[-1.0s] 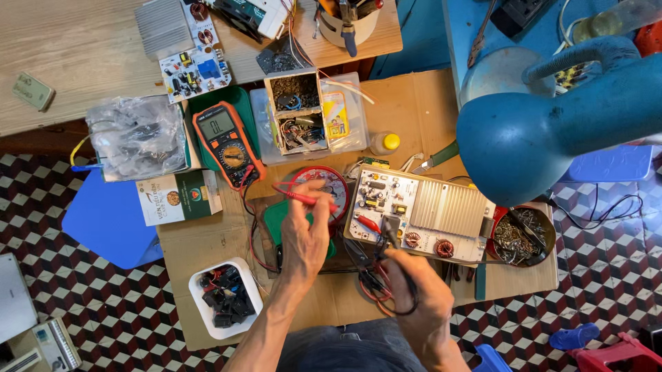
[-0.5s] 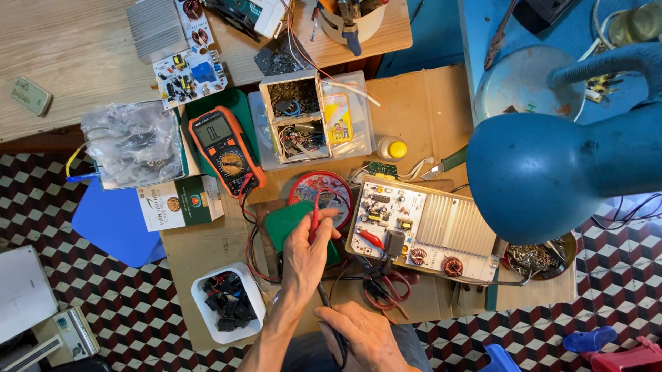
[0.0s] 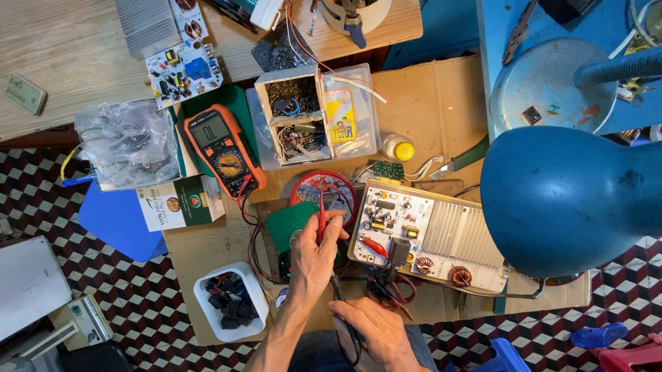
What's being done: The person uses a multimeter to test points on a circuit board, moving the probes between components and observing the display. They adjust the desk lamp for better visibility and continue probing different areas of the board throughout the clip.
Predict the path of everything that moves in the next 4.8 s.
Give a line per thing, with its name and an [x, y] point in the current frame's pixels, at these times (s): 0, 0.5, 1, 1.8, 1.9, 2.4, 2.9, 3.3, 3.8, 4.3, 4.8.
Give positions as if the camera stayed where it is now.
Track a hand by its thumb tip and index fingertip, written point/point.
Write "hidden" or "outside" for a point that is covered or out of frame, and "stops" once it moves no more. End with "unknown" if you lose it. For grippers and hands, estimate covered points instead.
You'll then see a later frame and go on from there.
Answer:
red multimeter probe: [322, 221] [321, 221] [314, 224] [284, 237] [287, 243] [296, 252] stops
black multimeter probe: [338, 292] [342, 290] [348, 286] [349, 275] [359, 283] stops
large circuit board with heatsink: [429, 238] [429, 238] [429, 238] [429, 238] [429, 238] [458, 260] [459, 263] [496, 305] [468, 333] [471, 306] [501, 309]
left hand: [337, 221]/[343, 216] [338, 221]/[343, 219] [327, 225]/[335, 221] [305, 243]/[289, 220] [311, 257]/[294, 234] [347, 306]/[334, 281] [366, 306]/[352, 282] [378, 303]/[372, 274] [424, 332]/[426, 301] [430, 242]/[437, 219] [444, 240]/[443, 223]
right hand: [338, 322]/[335, 306] [341, 319]/[340, 302] [342, 322]/[343, 303] [365, 342]/[363, 313] [419, 341]/[420, 317] [479, 271]/[499, 214] [480, 273]/[500, 218] [511, 324]/[569, 279] [476, 340]/[510, 278] [487, 289]/[460, 273] [521, 304]/[461, 282]

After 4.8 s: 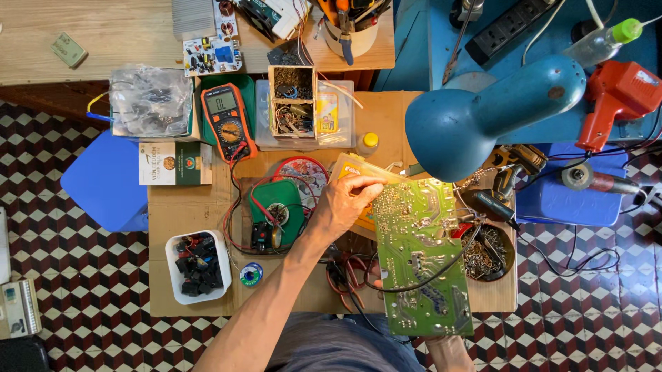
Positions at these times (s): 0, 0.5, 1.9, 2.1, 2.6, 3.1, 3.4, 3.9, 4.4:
large circuit board with heatsink: [422, 257] [422, 255] [420, 251] [420, 251] [421, 242] stops
right hand: [440, 260]/[398, 248] [439, 265]/[395, 254] [436, 262]/[397, 250] [439, 262]/[400, 248] [422, 256]/[397, 238] [407, 263]/[399, 223] [438, 250]/[409, 229] [435, 252]/[402, 239] [436, 254]/[402, 242]

